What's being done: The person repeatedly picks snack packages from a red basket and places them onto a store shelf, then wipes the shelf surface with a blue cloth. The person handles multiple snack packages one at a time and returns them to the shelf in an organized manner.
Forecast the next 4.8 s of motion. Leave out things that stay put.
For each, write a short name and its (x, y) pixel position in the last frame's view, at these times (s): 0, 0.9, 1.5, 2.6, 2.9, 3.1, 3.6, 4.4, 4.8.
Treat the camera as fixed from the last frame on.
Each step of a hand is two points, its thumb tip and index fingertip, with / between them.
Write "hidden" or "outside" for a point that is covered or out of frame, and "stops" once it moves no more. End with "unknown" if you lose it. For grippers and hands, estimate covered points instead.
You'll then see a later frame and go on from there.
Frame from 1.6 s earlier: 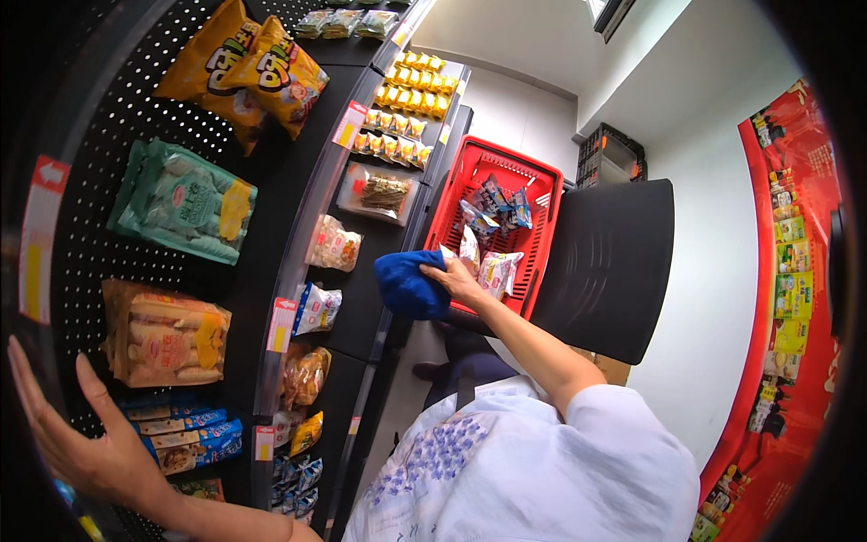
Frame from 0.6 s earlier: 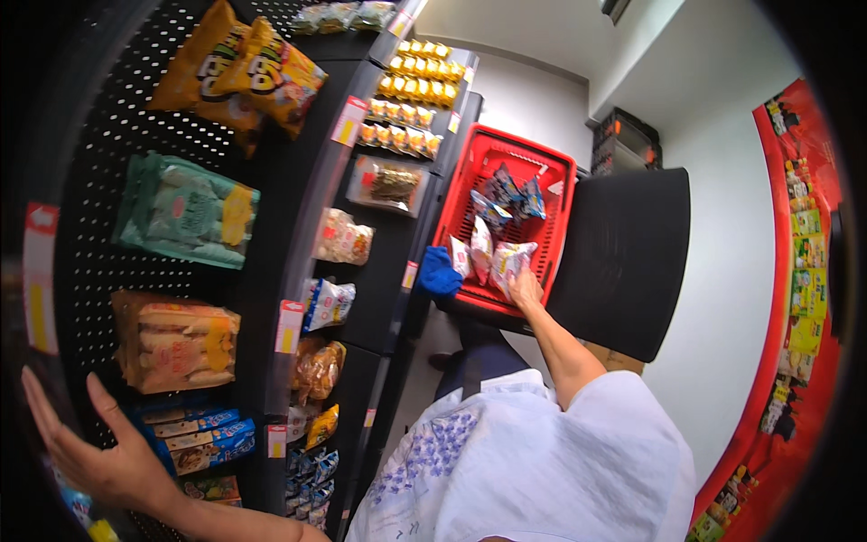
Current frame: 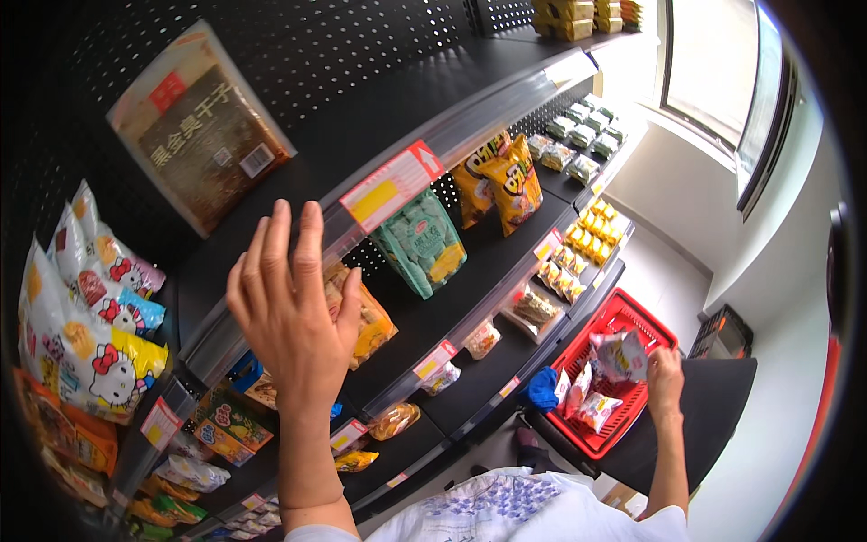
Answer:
red shopping basket: (608, 373) (608, 373) (608, 373) (608, 368) (620, 357) (625, 357) (631, 349) (639, 310) (642, 307)
black chair: (694, 417) (694, 417) (694, 417) (687, 418) (700, 406) (703, 405) (707, 397) (711, 354) (711, 354)
white Hello Kitty snack bag: (620, 356) (598, 342) (599, 408) (669, 356) stops
left hand: (342, 272)/(311, 208) (319, 260)/(294, 207) (334, 291)/(307, 247) (506, 413)/(534, 416) (522, 402)/(550, 407) (531, 399)/(555, 407) (534, 392)/(556, 399) (556, 363)/(576, 370) (556, 367)/(570, 383)
right hand: (651, 361)/(653, 359) (621, 349)/(624, 348) (609, 419)/(615, 416) (712, 446)/(723, 442) (729, 423)/(736, 417) (734, 417)/(741, 413) (737, 414)/(742, 405) (743, 371)/(746, 366) (743, 367)/(747, 366)

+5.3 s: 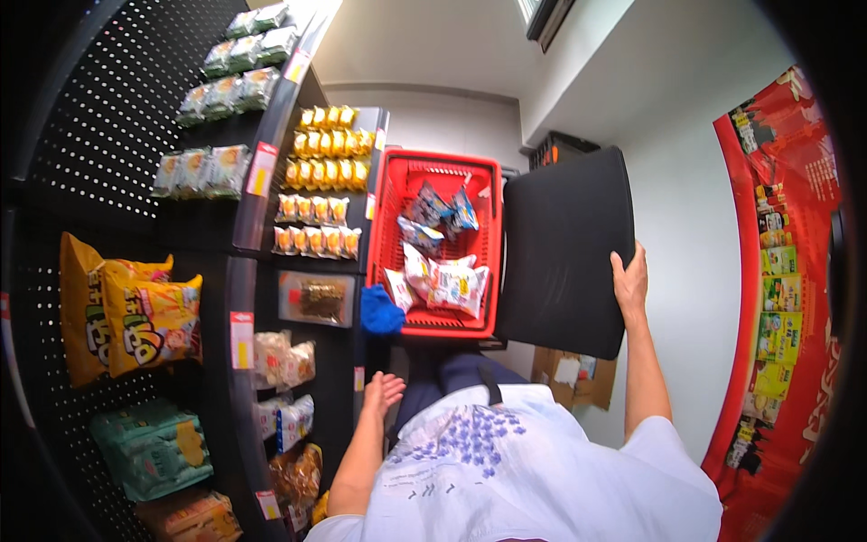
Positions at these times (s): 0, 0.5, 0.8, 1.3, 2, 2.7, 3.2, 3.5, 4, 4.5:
white Hello Kitty snack bag: (457, 287) (453, 288) (457, 287) (459, 280) (334, 428) outside hidden hidden hidden hidden
left hand: (378, 370)/(393, 375) (362, 412)/(370, 411) (374, 415)/(381, 414) (378, 423)/(386, 420) (360, 451)/(290, 437) outside unknown
right hand: (617, 255)/(633, 241) (475, 283)/(473, 264) (474, 275)/(473, 264) (475, 277)/(479, 270) (320, 436)/(310, 442) outside/(148, 541) unknown

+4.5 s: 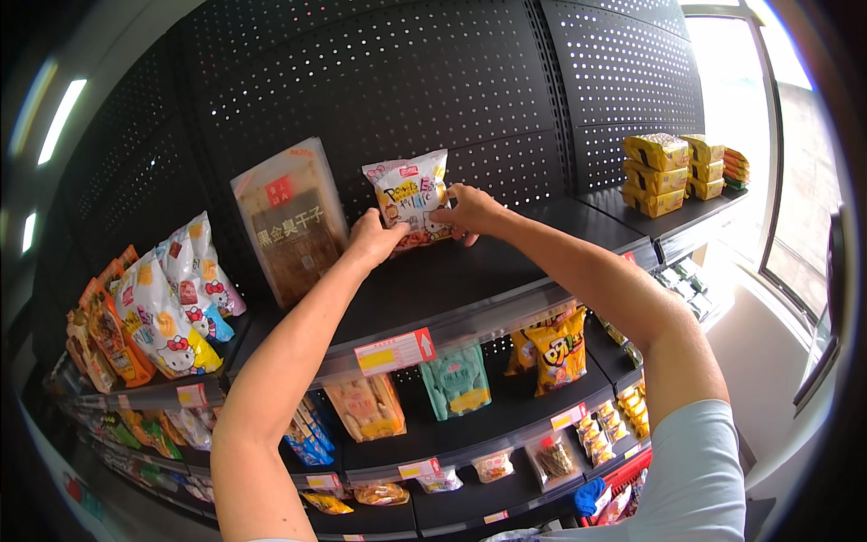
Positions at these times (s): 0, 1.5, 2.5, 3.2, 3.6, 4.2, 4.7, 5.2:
white Hello Kitty snack bag: (614, 507) (614, 507) (632, 509) (597, 453) (557, 449) (513, 421) (425, 203) (419, 211)
left hand: (405, 225)/(384, 221) (482, 508)/(486, 502) (470, 516)/(474, 510) (593, 499)/(580, 445) (554, 492)/(557, 474) (525, 480)/(499, 429) (434, 259)/(419, 226) (412, 237)/(396, 223)
right hand: (430, 219)/(445, 204) (634, 520)/(632, 519) (646, 513)/(647, 511) (610, 464)/(604, 455) (572, 468)/(589, 431) (545, 461)/(552, 393) (473, 260)/(473, 218) (453, 244)/(460, 223)

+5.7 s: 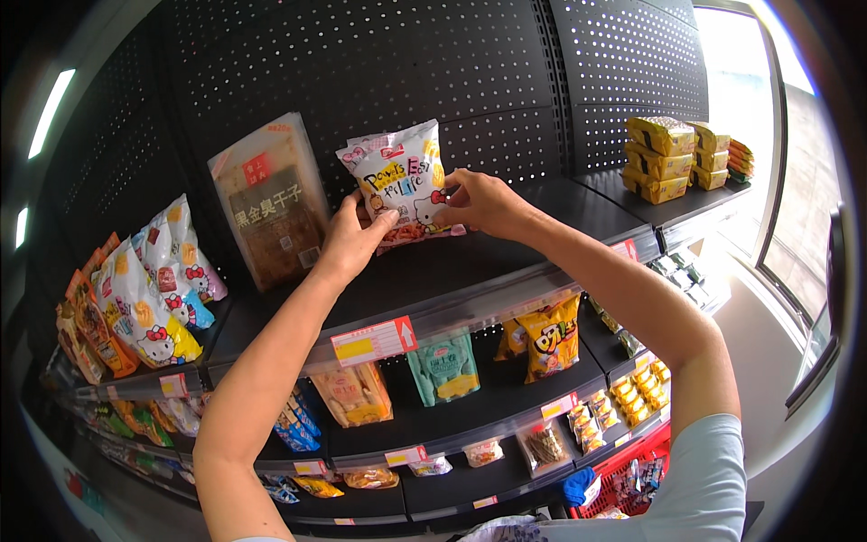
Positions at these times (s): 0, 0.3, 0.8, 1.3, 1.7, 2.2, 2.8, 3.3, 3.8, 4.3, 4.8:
white Hello Kitty snack bag: (614, 521) (614, 521) (614, 521) (614, 521) (607, 523) (603, 525) (637, 496) (592, 457) (517, 405) (424, 192) (414, 197)
left hand: (393, 212)/(370, 196) (398, 210)/(375, 196) (339, 234)/(321, 191) (491, 474)/(499, 466) (480, 491)/(487, 484) (461, 500)/(467, 493) (497, 494)/(502, 482) (569, 488)/(573, 435) (518, 458)/(494, 402) (419, 265)/(390, 214) (402, 252)/(374, 210)
right hand: (438, 218)/(448, 189) (440, 217)/(451, 188) (559, 219)/(561, 172) (653, 489)/(653, 486) (605, 531)/(606, 532) (596, 537)/(596, 538) (648, 513)/(648, 509) (635, 450)/(634, 439) (565, 456)/(578, 370) (472, 251)/(477, 212) (452, 242)/(465, 216)

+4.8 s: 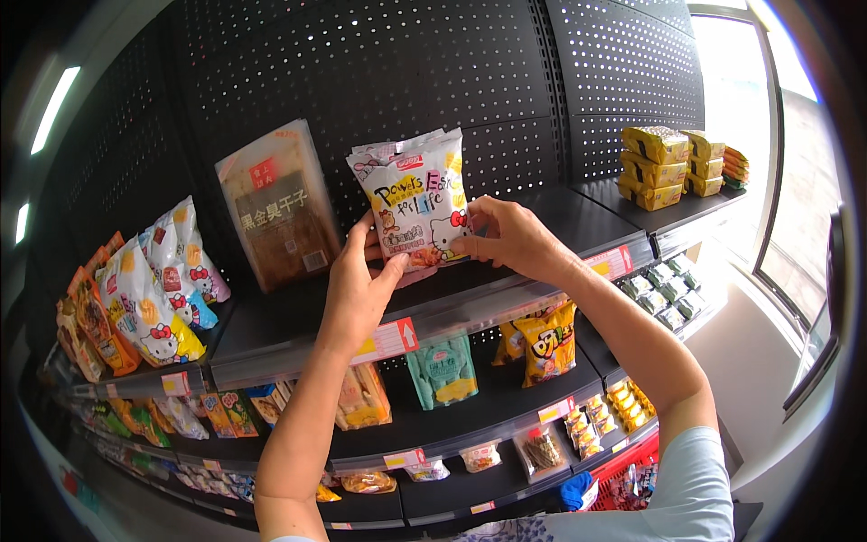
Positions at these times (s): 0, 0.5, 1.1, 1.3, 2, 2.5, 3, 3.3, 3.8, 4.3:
white Hello Kitty snack bag: (590, 494) (590, 494) (590, 494) (590, 494) (588, 494) (586, 503) (626, 478) (591, 458) (526, 426) (426, 210)
left hand: (403, 257)/(377, 215) (400, 254)/(374, 217) (375, 315)/(343, 274) (461, 451)/(468, 433) (463, 505)/(470, 495) (453, 510)/(457, 501) (512, 494)/(516, 478) (578, 485)/(577, 439) (518, 461)/(501, 420) (435, 282)/(395, 227)
right hand: (453, 248)/(465, 223) (454, 245)/(464, 217) (582, 293)/(588, 258) (647, 376)/(648, 364) (575, 501)/(576, 493) (593, 501)/(594, 502) (641, 480)/(646, 478) (622, 448)/(624, 444) (578, 439)/(581, 384) (484, 288)/(489, 218)

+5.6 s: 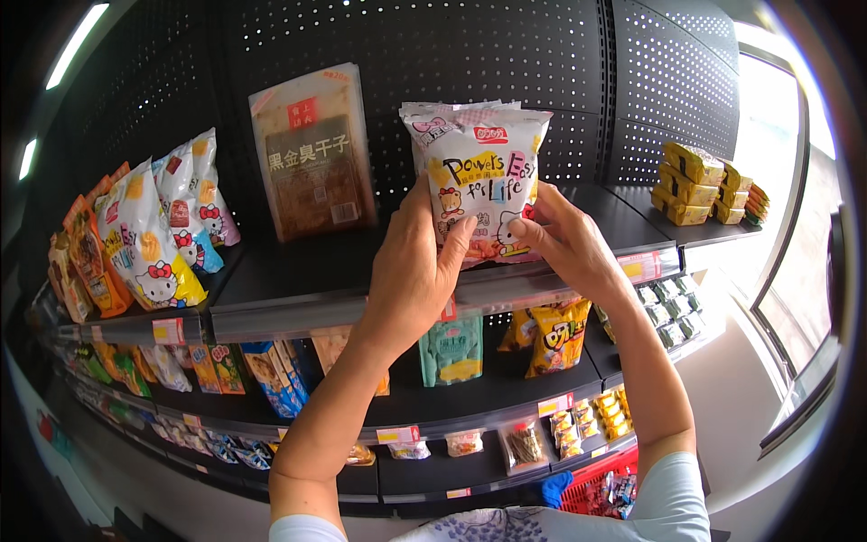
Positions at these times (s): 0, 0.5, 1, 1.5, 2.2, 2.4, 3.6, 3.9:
red shopping basket: (600, 488) (600, 488) (600, 488) (600, 488) (600, 488) (600, 488) (635, 493) (645, 487)
white Hello Kitty snack bag: (478, 183) (466, 179) (440, 181) (440, 181) (440, 181) (440, 181) hidden hidden
left hand: (469, 222)/(437, 176) (463, 228)/(409, 179) (440, 419)/(451, 394) (490, 517)/(487, 513) (507, 503)/(495, 518) (507, 501)/(496, 518) (540, 495)/(546, 521) unknown
right hand: (513, 222)/(515, 187) (524, 230)/(537, 182) (570, 433)/(574, 421) outside outside outside outside outside

